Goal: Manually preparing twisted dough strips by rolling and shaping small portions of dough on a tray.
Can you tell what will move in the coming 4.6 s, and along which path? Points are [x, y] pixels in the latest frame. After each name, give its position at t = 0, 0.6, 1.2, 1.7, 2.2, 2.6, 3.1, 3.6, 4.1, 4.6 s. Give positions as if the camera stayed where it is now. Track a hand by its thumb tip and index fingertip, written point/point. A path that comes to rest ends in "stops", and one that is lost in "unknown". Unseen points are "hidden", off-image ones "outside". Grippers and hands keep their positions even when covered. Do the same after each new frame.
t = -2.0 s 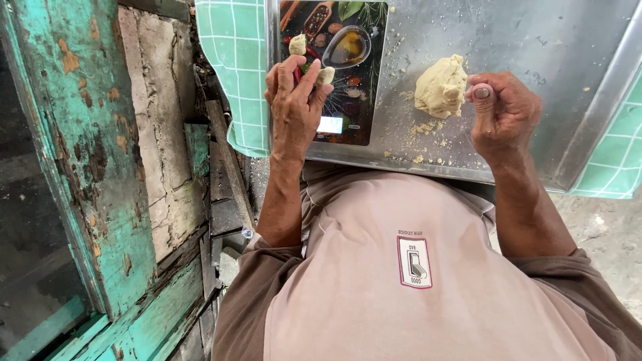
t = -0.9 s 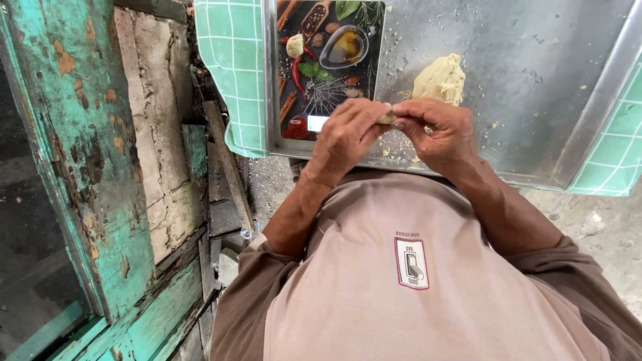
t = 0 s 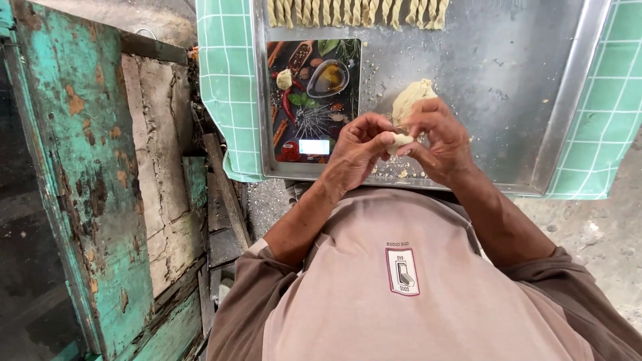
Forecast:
small dough piece: [399, 141] [409, 126] [411, 143] [410, 117] [410, 115] [411, 119] [415, 118] [411, 117] [416, 121] [417, 117]
left hand: [394, 136]/[392, 127] [405, 127]/[404, 106] [406, 129]/[410, 140] [404, 116]/[409, 110] [404, 113]/[411, 105] [403, 118]/[407, 109] [403, 123]/[401, 98] [406, 118]/[411, 103] [413, 134]/[417, 113] [417, 130]/[413, 114]
right hand: [397, 148]/[405, 122] [416, 120]/[410, 115] [399, 151]/[410, 134] [411, 121]/[417, 114] [413, 112]/[414, 105] [420, 116]/[420, 118] [426, 112]/[433, 102] [407, 125]/[411, 114] [408, 133]/[415, 106] [418, 119]/[416, 110]

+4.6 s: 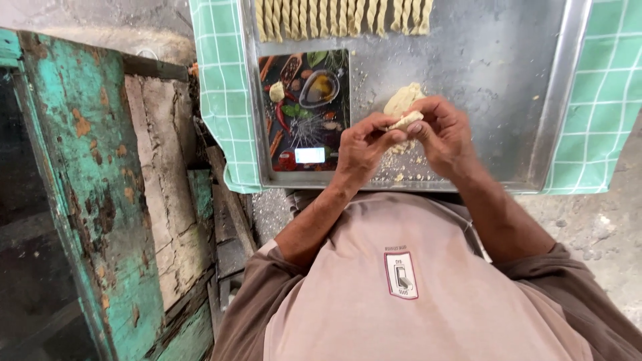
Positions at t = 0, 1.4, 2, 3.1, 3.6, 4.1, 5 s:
small dough piece: [405, 121] [370, 115] [372, 114] [366, 110] [368, 112] [380, 121] [374, 116]
left hand: [406, 134]/[401, 119] [367, 121]/[375, 107] [369, 121]/[377, 106] [365, 115]/[370, 102] [364, 116]/[370, 103] [375, 126]/[380, 114] [373, 118]/[372, 106]
right hand: [407, 124]/[405, 115] outside outside outside outside outside outside

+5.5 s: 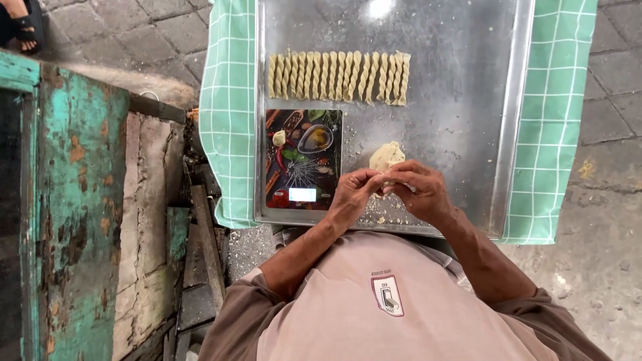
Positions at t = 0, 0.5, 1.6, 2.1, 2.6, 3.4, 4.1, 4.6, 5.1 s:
left hand: [383, 175]/[387, 177] [382, 177]/[374, 157] [381, 173]/[382, 182] [383, 177]/[381, 175] [378, 173]/[385, 178] [383, 180]/[379, 171] [378, 170]/[381, 170] [384, 181]/[387, 175] [378, 173]/[378, 173]
right hand: [385, 187]/[386, 175] [382, 181]/[380, 169] [381, 173]/[384, 162] [387, 176]/[388, 163] [385, 180]/[398, 160] [386, 185]/[386, 164] [379, 180]/[383, 170] [387, 175]/[392, 167] [382, 186]/[386, 184]

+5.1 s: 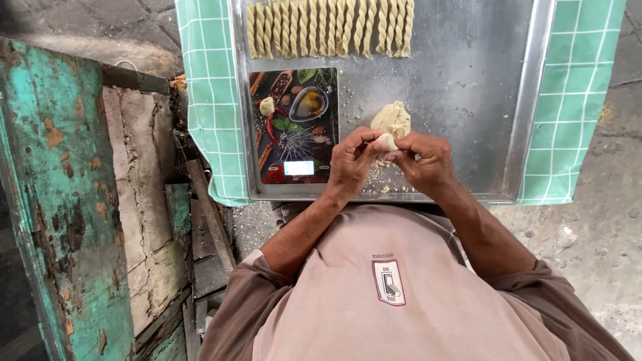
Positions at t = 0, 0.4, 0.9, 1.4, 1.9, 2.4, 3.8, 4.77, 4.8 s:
small dough piece: [386, 142] [395, 147] [392, 145] [397, 142] [402, 151] [388, 145] [392, 146] stops
left hand: [382, 139]/[383, 139] [384, 146]/[391, 144] [387, 144]/[390, 136] [396, 146]/[394, 132] [395, 148]/[394, 135] [382, 135]/[388, 133] [382, 136]/[386, 148] [398, 161]/[394, 144] [399, 162]/[395, 146]
right hand: [387, 153]/[392, 150] [391, 152]/[400, 138] [392, 144]/[393, 137] [399, 147]/[401, 136] [390, 157]/[396, 140] [386, 146]/[390, 135] [396, 151]/[398, 137] [399, 148]/[394, 158] [398, 147]/[395, 159]

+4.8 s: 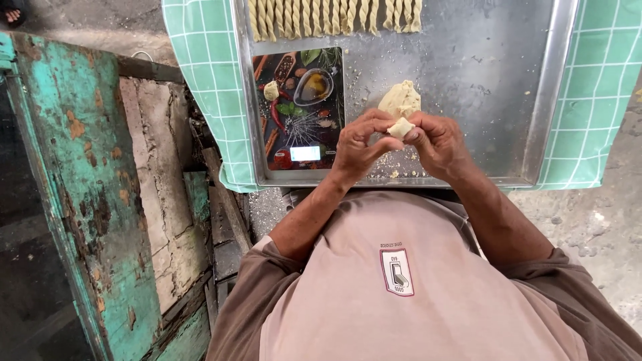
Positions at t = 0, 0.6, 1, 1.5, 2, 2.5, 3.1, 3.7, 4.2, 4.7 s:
left hand: [405, 144]/[401, 127] [398, 129]/[397, 111] [388, 126]/[396, 133] [396, 125]/[399, 113] [391, 123]/[398, 124] [397, 125]/[394, 105] [394, 120]/[395, 105] [393, 123]/[401, 129] [394, 123]/[394, 116] [393, 120]/[399, 115]
right hand: [404, 128]/[402, 141] [402, 123]/[402, 113] [392, 143]/[402, 113] [410, 117]/[409, 113] [400, 127]/[408, 104] [412, 118]/[406, 113] [411, 111]/[404, 110] [396, 139]/[409, 130] [403, 121]/[405, 111] [408, 123]/[414, 100]

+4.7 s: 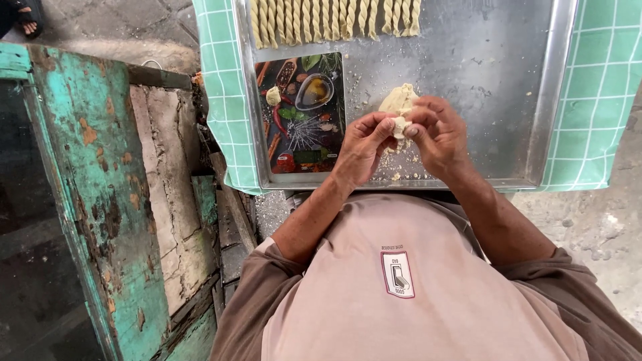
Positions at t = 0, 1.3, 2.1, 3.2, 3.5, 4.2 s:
left hand: [391, 121]/[398, 117] [392, 125]/[401, 121] [399, 129]/[397, 121] [396, 127]/[398, 111] [389, 119]/[390, 114] [377, 118]/[384, 116]
right hand: [407, 124]/[413, 101] [405, 121]/[406, 114] [406, 119]/[403, 119] [397, 131]/[398, 117] [402, 117]/[405, 113] [385, 135]/[392, 116]

